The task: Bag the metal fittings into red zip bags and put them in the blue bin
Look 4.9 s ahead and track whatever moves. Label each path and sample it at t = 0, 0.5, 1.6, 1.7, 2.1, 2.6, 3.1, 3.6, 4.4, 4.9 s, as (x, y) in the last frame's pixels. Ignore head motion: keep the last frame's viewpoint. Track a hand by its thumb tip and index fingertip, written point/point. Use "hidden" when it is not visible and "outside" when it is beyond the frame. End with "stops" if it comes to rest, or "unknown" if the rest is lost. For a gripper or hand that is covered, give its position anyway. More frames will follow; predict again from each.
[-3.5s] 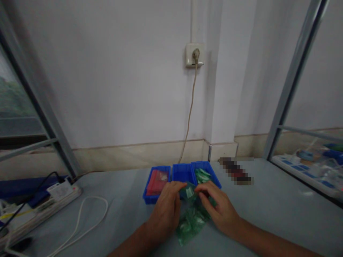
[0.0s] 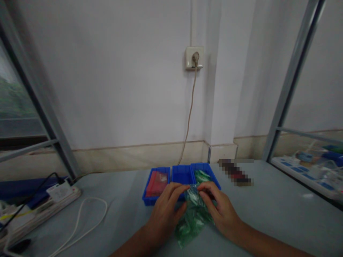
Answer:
small green zip bag: (193, 196) (190, 195) (192, 193) (191, 195) (193, 200) (190, 193) (211, 165) (204, 178) hidden hidden
small green zip bag: (195, 219) (195, 219) (195, 219) (195, 219) (195, 219) (195, 219) (195, 219) (195, 219) (191, 210) (191, 207)
left hand: (183, 199)/(189, 187) (182, 196)/(183, 204) (178, 195)/(184, 196) (178, 194)/(183, 188) (182, 198)/(188, 196) (184, 199)/(187, 203) (200, 240)/(203, 218) (196, 230)/(201, 217) (188, 203)/(187, 209) (184, 201)/(190, 196)
right hand: (201, 193)/(197, 192) (201, 195)/(197, 188) (199, 198)/(200, 204) (200, 196)/(202, 204) (203, 194)/(200, 202) (196, 204)/(194, 199) (214, 168)/(212, 168) (205, 178)/(201, 172) (197, 203)/(198, 203) (198, 203)/(193, 203)

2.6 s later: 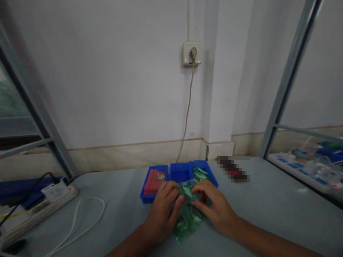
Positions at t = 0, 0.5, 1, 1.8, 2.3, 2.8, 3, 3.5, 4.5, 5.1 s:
small green zip bag: (188, 191) (208, 162) (202, 175) hidden hidden hidden hidden hidden hidden hidden
small green zip bag: (192, 217) (192, 217) (193, 215) (189, 207) (189, 204) (191, 196) (190, 196) (189, 200) (187, 197) (188, 198)
left hand: (181, 196)/(185, 200) (198, 235)/(201, 214) (194, 226)/(199, 214) (186, 200)/(185, 206) (182, 198)/(188, 193) (185, 199)/(187, 194) (184, 199)/(186, 191) (186, 204)/(192, 196) (183, 202)/(187, 191) (182, 200)/(185, 188)
right hand: (194, 201)/(192, 196) (212, 165)/(210, 165) (203, 175)/(198, 170) (195, 200)/(196, 200) (196, 200)/(191, 200) (198, 194)/(193, 188) (195, 195)/(192, 197) (193, 198)/(192, 202) stops

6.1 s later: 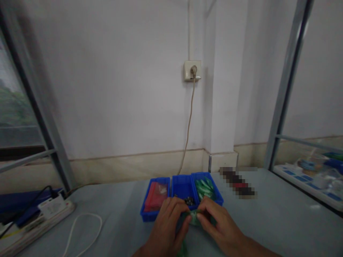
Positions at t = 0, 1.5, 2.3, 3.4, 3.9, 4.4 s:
small green zip bag: (194, 217) (194, 215) (193, 211) (193, 208) (192, 211) (192, 211)
left hand: (188, 216)/(191, 214) (183, 216)/(192, 206) (186, 218)/(189, 211) (185, 214)/(192, 204) (182, 214)/(189, 204) (186, 216)/(189, 220)
right hand: (198, 215)/(199, 220) (200, 212)/(200, 220) (199, 209)/(199, 211) (200, 211)/(193, 207) (200, 210)/(197, 215) (198, 212)/(199, 218)

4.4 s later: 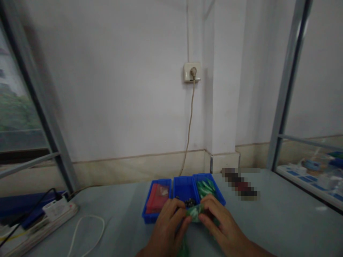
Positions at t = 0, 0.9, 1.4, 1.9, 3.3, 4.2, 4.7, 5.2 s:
small green zip bag: (194, 213) (193, 213) (193, 213) (195, 216) (195, 220) (193, 214) (193, 213) (192, 217)
left hand: (188, 218)/(191, 222) (187, 216)/(190, 217) (184, 214)/(190, 214) (182, 216)/(190, 206) (184, 213)/(188, 205) (184, 215)/(188, 217) (188, 217)/(192, 218) (189, 219)/(193, 225)
right hand: (200, 214)/(201, 220) (201, 213)/(198, 212) (201, 216)/(196, 213) (198, 214)/(201, 216) (198, 217)/(202, 226) (198, 217)/(198, 222) (203, 210)/(197, 211) (198, 223)/(191, 218)

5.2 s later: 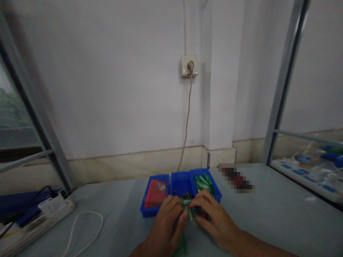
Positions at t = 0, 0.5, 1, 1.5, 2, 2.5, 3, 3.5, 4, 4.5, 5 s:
small green zip bag: (189, 210) (212, 174) (204, 182) hidden hidden hidden hidden hidden hidden hidden hidden
small green zip bag: (182, 245) hidden hidden hidden (185, 216) (191, 208) (189, 206) (192, 209) (194, 202) (193, 206) (188, 202)
left hand: (186, 212)/(190, 218) (195, 238)/(193, 236) (194, 241)/(192, 229) (189, 210)/(187, 216) (180, 202)/(183, 203) (180, 210)/(190, 200) (182, 204)/(182, 210) (182, 207)/(187, 209) (186, 215)/(189, 212) (184, 212)/(189, 204) (182, 209)/(187, 205)
right hand: (195, 215)/(189, 211) (213, 175)/(214, 170) (208, 180)/(201, 176) (200, 196)/(198, 197) (192, 228)/(187, 231) (200, 207)/(192, 204) (196, 214)/(191, 203) (200, 208)/(192, 206) (197, 204)/(201, 212) (194, 209)/(200, 215) (199, 215)/(192, 212)

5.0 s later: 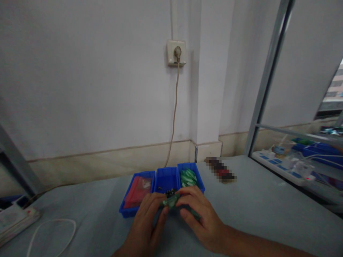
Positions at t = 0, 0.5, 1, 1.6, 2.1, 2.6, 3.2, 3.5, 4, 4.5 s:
small green zip bag: (171, 201) (174, 201) (173, 205) (177, 208) (173, 205) (175, 203) (175, 204) (177, 204) (173, 206) (176, 206)
left hand: (166, 208)/(171, 203) (164, 206)/(170, 194) (169, 207)/(171, 203) (165, 210)/(174, 199) (169, 208)/(172, 205) (164, 209)/(171, 197) (171, 210)/(174, 202) (168, 210)/(176, 199) (171, 211)/(176, 207) (167, 211)/(175, 203)
right hand: (182, 212)/(176, 209) (187, 209)/(178, 206) (182, 207)/(178, 207) (184, 201)/(181, 204) (182, 204)/(180, 203) (186, 198)/(181, 201) (183, 201)/(182, 201) (183, 199)/(182, 201) (179, 208)/(177, 207) (181, 200)/(180, 193)

